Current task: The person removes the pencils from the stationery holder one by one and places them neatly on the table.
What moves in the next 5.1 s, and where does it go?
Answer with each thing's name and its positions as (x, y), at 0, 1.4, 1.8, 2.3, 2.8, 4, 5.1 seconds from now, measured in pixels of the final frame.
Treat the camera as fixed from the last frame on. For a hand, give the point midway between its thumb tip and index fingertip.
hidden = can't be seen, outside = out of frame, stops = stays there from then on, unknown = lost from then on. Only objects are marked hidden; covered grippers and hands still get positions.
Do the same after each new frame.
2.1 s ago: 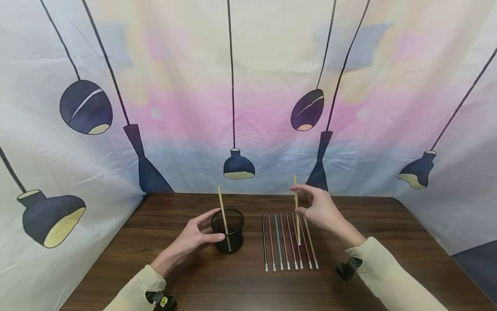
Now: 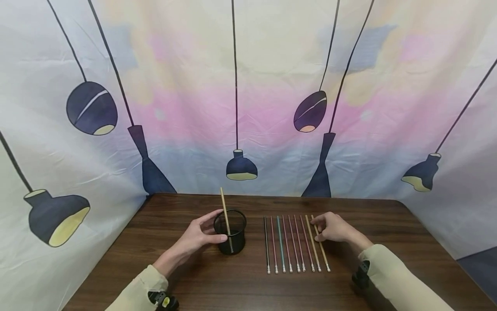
yellow pencil with eraser: (227, 220) (227, 220) (227, 220) (227, 220) (227, 220) (233, 216) (235, 203)
right hand: (308, 233) (269, 215) (242, 212) (224, 211) (215, 212) (222, 210) (224, 195)

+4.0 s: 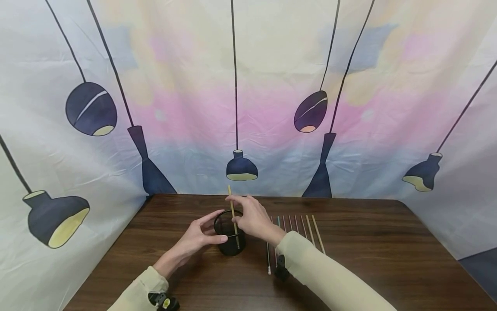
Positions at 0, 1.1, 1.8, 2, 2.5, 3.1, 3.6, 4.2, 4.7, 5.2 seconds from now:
yellow pencil with eraser: (234, 217) (236, 204) (237, 194) (240, 194) (256, 205) (279, 218) (298, 226) (319, 230) (331, 238) (329, 241)
right hand: (222, 210) (224, 196) (226, 185) (229, 186) (245, 195) (268, 209) (287, 216) (307, 219) (318, 228) (317, 232)

